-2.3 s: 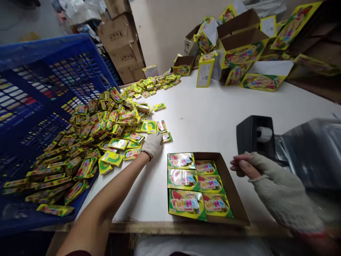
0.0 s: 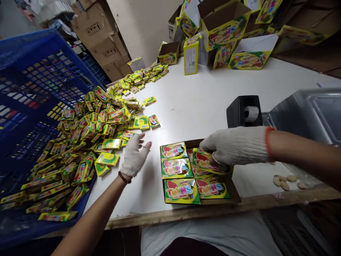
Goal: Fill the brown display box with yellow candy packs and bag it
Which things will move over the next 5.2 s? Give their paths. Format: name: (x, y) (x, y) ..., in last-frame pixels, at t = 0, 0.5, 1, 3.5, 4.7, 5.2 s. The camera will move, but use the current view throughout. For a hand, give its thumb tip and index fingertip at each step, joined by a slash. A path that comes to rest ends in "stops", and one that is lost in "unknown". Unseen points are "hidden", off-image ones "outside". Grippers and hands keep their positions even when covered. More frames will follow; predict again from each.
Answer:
yellow candy pack: (127, 135) (132, 138) (183, 141) hidden hidden hidden
yellow candy pack: (144, 123) (144, 123) (144, 123) (186, 139) (208, 188) (212, 190)
yellow candy pack: (111, 144) (111, 144) (111, 144) (111, 144) (159, 132) (179, 140)
left hand: (149, 142)/(145, 136) (128, 142)/(134, 133) (177, 147)/(181, 118) (186, 144)/(185, 142) (167, 142)/(159, 129) (200, 140)/(195, 128)
right hand: (217, 156)/(211, 162) (202, 169)/(191, 159) (185, 132)/(179, 127) (183, 134)/(174, 136) (215, 186)/(208, 184) (190, 139)/(184, 138)

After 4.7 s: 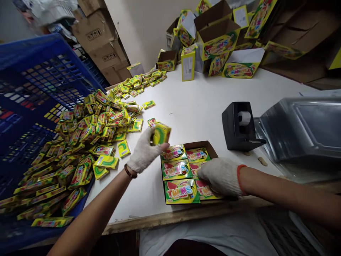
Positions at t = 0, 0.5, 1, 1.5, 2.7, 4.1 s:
yellow candy pack: (161, 134) (184, 139) (198, 161) (202, 167) (205, 170) hidden
yellow candy pack: (124, 149) (124, 149) (122, 144) (142, 139) (199, 149) (193, 154)
left hand: (168, 143)/(160, 131) (201, 141)/(195, 130) (133, 144)/(125, 142) (147, 142)/(143, 135) (191, 158)/(184, 139) (160, 123)/(151, 120)
right hand: (213, 186)/(206, 184) (191, 140)/(184, 139) (209, 160)/(204, 158) (211, 167)/(205, 163) (207, 144)/(203, 145) (200, 159)/(194, 150)

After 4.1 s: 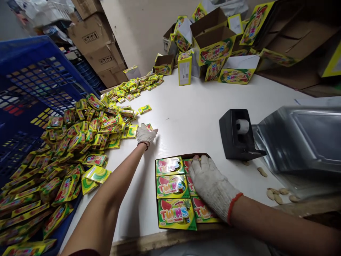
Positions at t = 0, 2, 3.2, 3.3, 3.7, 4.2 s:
yellow candy pack: (150, 129) (203, 211) (210, 219) (210, 219) hidden hidden
yellow candy pack: (99, 174) (101, 175) (201, 194) (201, 194) hidden hidden
yellow candy pack: (88, 183) hidden (192, 161) (203, 166) (196, 162) hidden
yellow candy pack: hidden hidden (81, 191) (81, 191) (87, 180) (132, 197)
left hand: (156, 129)/(147, 127) (107, 176)/(97, 169) (151, 170)/(150, 151) (129, 166)/(124, 154) (99, 185)/(92, 182) (145, 179)/(150, 173)
right hand: (199, 171)/(191, 161) (200, 200)/(192, 197) (191, 169)/(177, 157) (198, 169)/(190, 166) (193, 177)/(185, 173) (172, 174)/(159, 166)

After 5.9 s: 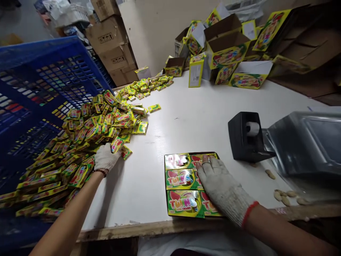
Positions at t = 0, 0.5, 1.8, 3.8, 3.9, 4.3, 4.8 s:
yellow candy pack: (117, 145) (189, 167) hidden (219, 208) stops
yellow candy pack: (126, 152) (126, 152) (127, 151) (206, 181) stops
yellow candy pack: hidden (109, 153) (109, 153) (177, 146) (190, 149) (196, 163) hidden
left hand: (120, 150)/(113, 149) (195, 181)/(183, 160) (133, 152)/(124, 148) (171, 151)/(172, 147) (191, 159)/(190, 155) (178, 169)/(179, 159) (158, 146)/(154, 138)

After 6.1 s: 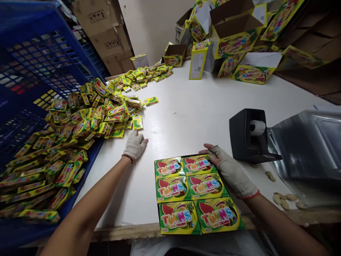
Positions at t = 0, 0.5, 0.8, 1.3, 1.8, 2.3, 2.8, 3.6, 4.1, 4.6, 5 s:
clear plastic cover: hidden hidden hidden hidden hidden outside outside outside (227, 154) (222, 165) (225, 162)
left hand: (145, 138)/(143, 139) (149, 133)/(142, 126) (148, 131)/(142, 125) (192, 207)/(193, 188) (194, 211)/(193, 183) (195, 193)/(193, 174) (202, 193)/(192, 169) (209, 198)/(191, 168) (213, 218)/(206, 170) (220, 217)/(216, 177) (245, 237)/(219, 177)
right hand: (210, 152)/(202, 146) (181, 196)/(170, 170) (168, 202)/(165, 174) (203, 176)/(195, 159) (195, 182)/(189, 164) (204, 182)/(195, 165) (331, 157)/outside outside (202, 206)/(204, 212) (215, 210)/(228, 221) (217, 212)/(219, 219)

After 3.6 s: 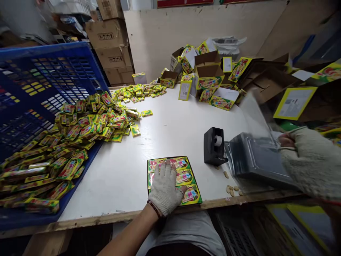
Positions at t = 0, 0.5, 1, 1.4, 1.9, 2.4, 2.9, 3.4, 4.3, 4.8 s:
clear plastic cover: (261, 135) (185, 147) (183, 152) (184, 150) (188, 149) (167, 178) (172, 182) stops
clear plastic cover: hidden hidden hidden hidden hidden (262, 164) (268, 156) stops
left hand: (183, 185)/(173, 166) (177, 172)/(179, 160) (181, 175)/(184, 163) (187, 178)/(185, 163) (180, 169)/(184, 164) (152, 190)/(161, 185) (165, 173)/(160, 157) (175, 174)/(166, 158) (198, 186)/(192, 163) (198, 187)/(192, 163)
right hand: (278, 145)/(278, 146) (175, 175)/(176, 180) (179, 173)/(186, 182) (180, 173)/(183, 182) (182, 169)/(182, 175) (266, 159)/(267, 172) (194, 164)/(193, 159) (185, 159)/(183, 160) (230, 162)/(232, 160) (224, 157)/(222, 159)

